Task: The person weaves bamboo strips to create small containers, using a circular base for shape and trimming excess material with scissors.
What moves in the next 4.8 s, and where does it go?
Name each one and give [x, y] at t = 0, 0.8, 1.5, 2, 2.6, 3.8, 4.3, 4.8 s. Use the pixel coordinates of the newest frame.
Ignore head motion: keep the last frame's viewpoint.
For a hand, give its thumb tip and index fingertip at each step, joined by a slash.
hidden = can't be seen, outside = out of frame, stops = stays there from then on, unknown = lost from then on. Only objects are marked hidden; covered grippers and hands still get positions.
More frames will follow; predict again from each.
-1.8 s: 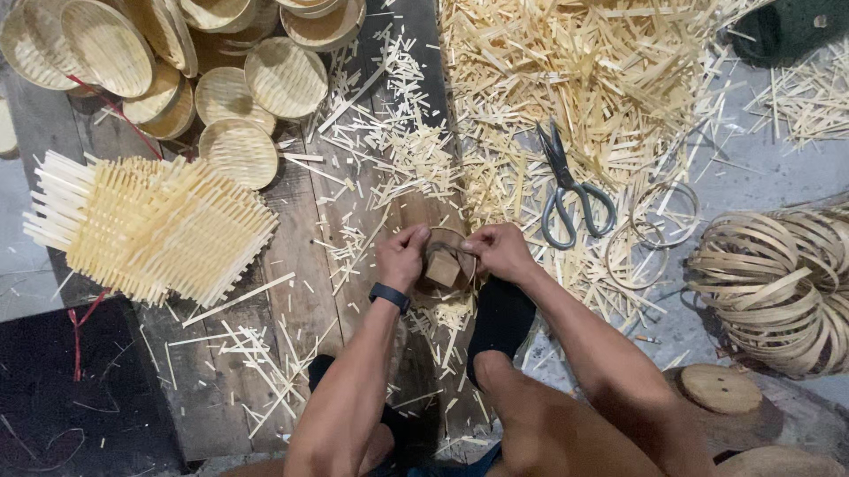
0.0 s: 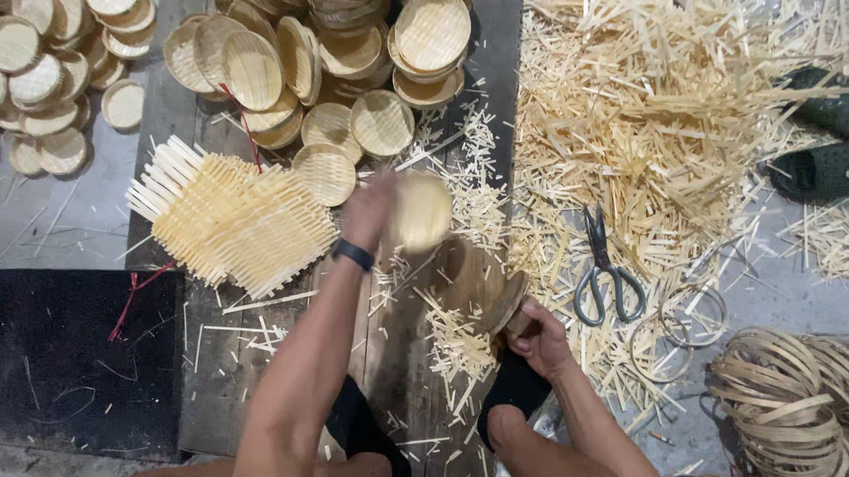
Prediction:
round wooden mold with block handle: [505, 305] [463, 287] [462, 295] [463, 293] [467, 282] [468, 279] hidden hidden
woven bamboo piece: [272, 235] [272, 235] [281, 228] [276, 228] [222, 190] [297, 237] [461, 282] [468, 286]
left hand: [386, 173]/[398, 190] [439, 298]/[435, 273] [298, 262]/[282, 223] [290, 271]/[280, 228] [217, 220]/[213, 213] [263, 245]/[255, 249] [425, 275]/[415, 270] [438, 281]/[424, 272]
right hand: [528, 305]/[512, 308] [475, 309]/[469, 297] [488, 312]/[490, 309] [490, 311]/[490, 308] [493, 301]/[488, 302] [496, 299]/[491, 305] [509, 291]/[510, 285] [498, 295]/[504, 288]

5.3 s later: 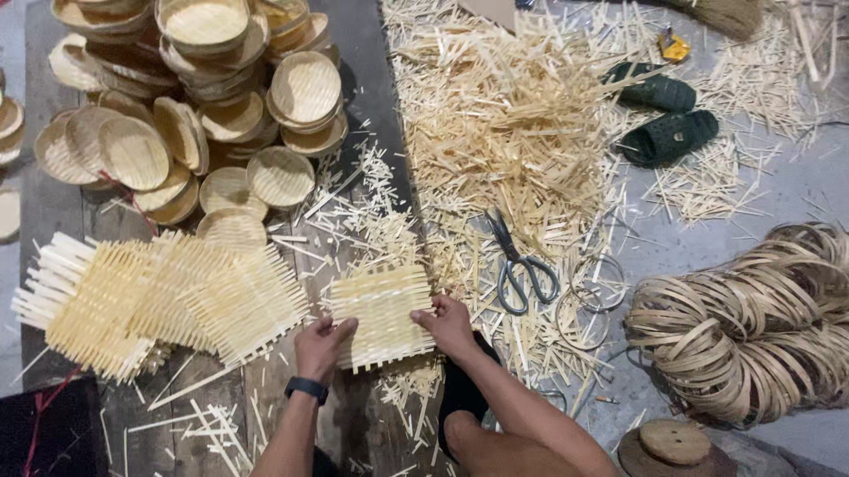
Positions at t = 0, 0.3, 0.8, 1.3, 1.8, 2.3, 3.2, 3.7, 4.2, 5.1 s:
thin bamboo ring: [598, 284] [598, 284] [598, 284] [603, 312] [477, 374] [400, 448] [355, 309] [379, 329] [381, 315] [373, 312]
left hand: [355, 317]/[343, 317] [352, 324]/[331, 320] [373, 355]/[381, 332] [395, 349]/[395, 315] [424, 340]/[436, 332] [338, 319]/[363, 379] [322, 308]/[329, 328] [331, 289]/[350, 305] [331, 279]/[335, 301] [323, 273]/[334, 293]
right hand: [413, 312]/[426, 314] [411, 314]/[419, 310] [454, 308]/[459, 296] [573, 308]/[578, 309] [470, 367]/[485, 336] [367, 410]/[368, 370] [391, 302]/[395, 334] [410, 275]/[415, 311] [422, 270]/[406, 303] [416, 289]/[405, 292]

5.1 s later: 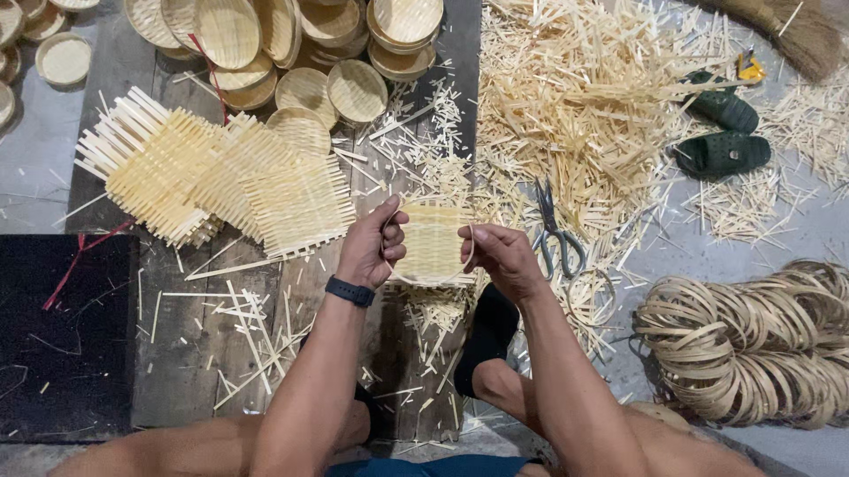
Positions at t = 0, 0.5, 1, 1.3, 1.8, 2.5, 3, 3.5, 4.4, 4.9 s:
left hand: [391, 199]/[397, 220] [387, 215]/[401, 224] [399, 240]/[396, 234] [398, 242]/[393, 236] [394, 239]/[389, 238] [398, 243]/[392, 237] [398, 237]/[393, 239] [435, 223]/[435, 215] [436, 218]/[436, 217] [433, 216]/[430, 217]
right hand: [478, 232]/[462, 235] [469, 229]/[459, 231] [466, 242]/[467, 240] [459, 247]/[461, 241] [455, 245]/[459, 240] [453, 243]/[457, 238] [450, 245]/[453, 238] [417, 273]/[412, 292] [435, 267]/[432, 283] [444, 230]/[452, 241]

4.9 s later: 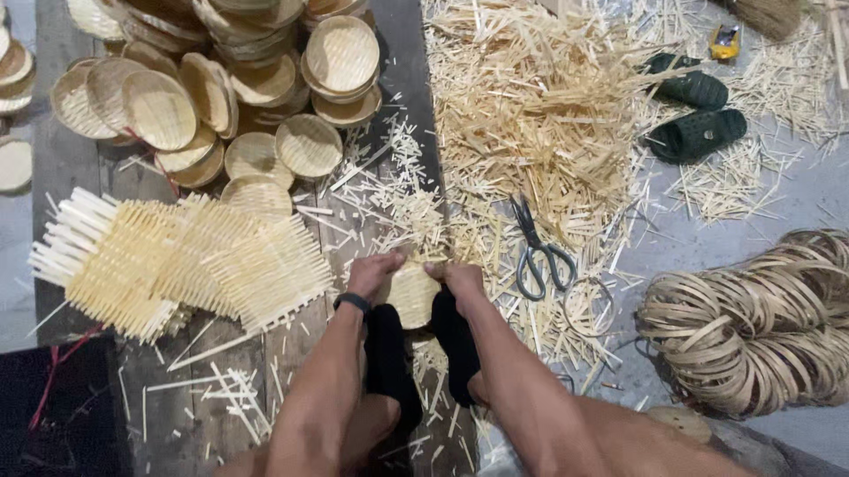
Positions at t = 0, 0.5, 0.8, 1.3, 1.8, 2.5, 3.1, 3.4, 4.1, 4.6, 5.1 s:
round wooden mold with block handle: hidden [428, 288] [406, 287] [414, 274] [413, 277] [418, 283] [421, 294] [421, 286] [418, 291] stops
woven bamboo piece: [413, 290] [429, 289] [412, 285] [416, 271] [413, 271] [418, 278] [418, 287] [418, 282] [419, 287] [420, 291] [421, 295]
thin bamboo ring: [413, 294] [409, 290] [407, 287] [414, 276] hidden hidden hidden hidden [418, 293] stops
large metal scissors: [535, 245] [535, 245] [535, 248] [530, 266] [474, 281] [486, 278] [471, 275] [481, 273] [481, 276] [477, 273] [464, 277]
left hand: [407, 250]/[406, 249] [416, 273]/[415, 257] [408, 319]/[410, 307] [413, 294]/[423, 263] [425, 291]/[407, 262] [427, 296]/[416, 267] [423, 302]/[432, 277] [435, 304]/[436, 282] [423, 313]/[428, 284] [406, 313]/[422, 280] [421, 314]/[439, 288]
right hand: [421, 263]/[431, 272] [592, 250]/[610, 241] [541, 283]/[557, 268] [513, 298]/[530, 293] [482, 300]/[499, 278] [489, 292]/[509, 275] [484, 288]/[502, 274] [490, 288]/[507, 271] [496, 285]/[506, 269] [487, 288]/[504, 271] [482, 289]/[496, 269]

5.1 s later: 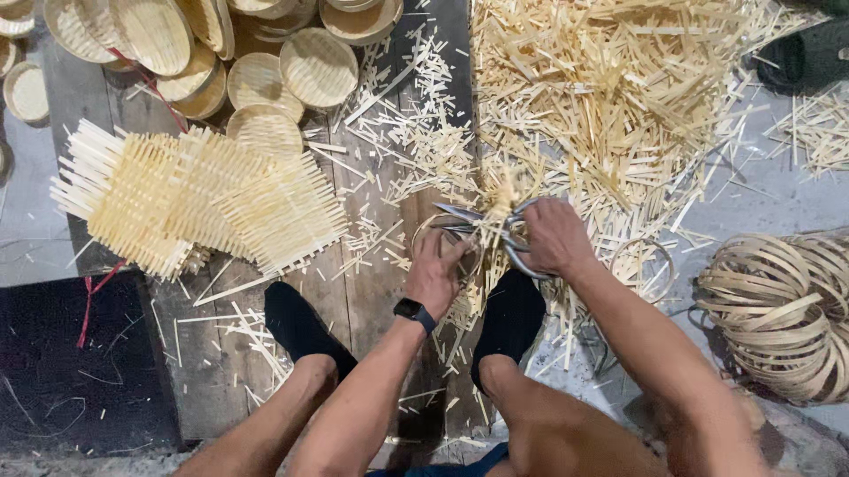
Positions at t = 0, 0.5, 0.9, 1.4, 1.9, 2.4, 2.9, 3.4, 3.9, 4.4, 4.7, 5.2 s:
round wooden mold with block handle: [447, 246] [447, 252] [447, 252] [460, 270] [449, 247] [448, 246] [468, 251] [483, 247] [466, 244] [443, 231] [443, 236] hidden
woven bamboo piece: [446, 246] [446, 251] [448, 253] [461, 275] [449, 251] [447, 248] [464, 243] [413, 250] hidden hidden hidden hidden
square woven bamboo mat: [288, 215] [288, 215] [288, 215] [288, 215] [288, 215] [288, 215] [288, 215] [288, 215] [288, 215] [288, 215] [308, 195] [438, 243]
thin bamboo ring: [446, 248] [446, 252] [448, 253] [461, 275] [449, 250] [447, 248] [430, 249] [413, 250] hidden hidden hidden hidden
large metal scissors: [497, 227] [503, 234] [561, 195] stops
left hand: [446, 265]/[467, 238] [448, 273]/[472, 256] [433, 229]/[426, 220] [446, 230]/[440, 228] [429, 262]/[434, 256] [436, 263]/[432, 249] [451, 237]/[450, 231] [398, 204]/[397, 212] [403, 202]/[410, 213] [295, 208]/[241, 216] [299, 218]/[276, 219] [400, 248]/[394, 242]
right hand: [517, 241]/[536, 219] [518, 246]/[537, 228] [552, 233]/[581, 210] [475, 244]/[481, 248] [472, 250]/[478, 259] [469, 257]/[474, 256] [463, 250]/[476, 239] [501, 240]/[490, 248] [490, 236]/[473, 237] [461, 238]/[461, 244] [464, 241]/[464, 252] [489, 230]/[481, 227]

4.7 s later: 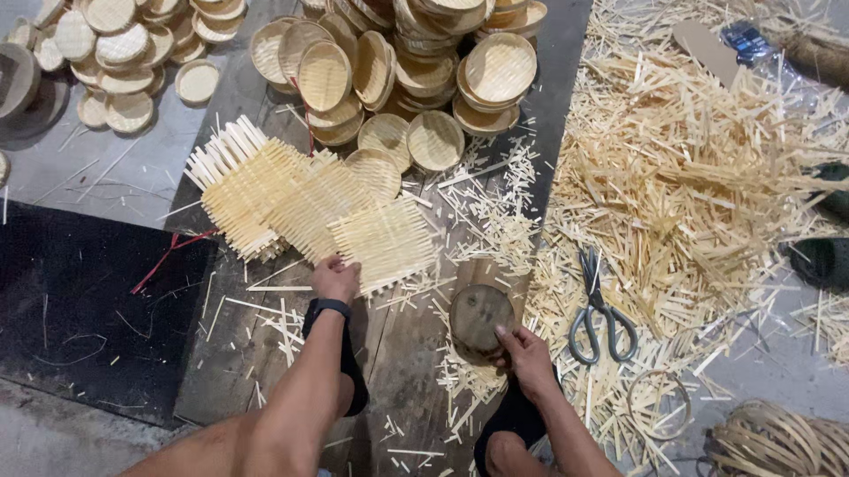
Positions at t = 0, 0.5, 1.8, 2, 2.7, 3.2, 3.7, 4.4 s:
square woven bamboo mat: [383, 244] [483, 322] [485, 338] stops
thin bamboo ring: [659, 405] [659, 405] [655, 422] [659, 422] [661, 379] [536, 459] [506, 309] [483, 357]
left hand: [362, 259]/[341, 253] [440, 315]/[435, 308] [398, 319]/[387, 302] [399, 312]/[389, 296] [605, 381]/[617, 357] [507, 295]/[499, 358] [449, 265]/[471, 290] [472, 285]/[460, 300]
right hand: [500, 329]/[495, 339] [526, 327]/[518, 322] [642, 420]/[663, 415] [668, 413]/[682, 408] [688, 398]/[678, 367] [510, 367]/[515, 355] [545, 301]/[530, 292] [522, 301]/[528, 341]

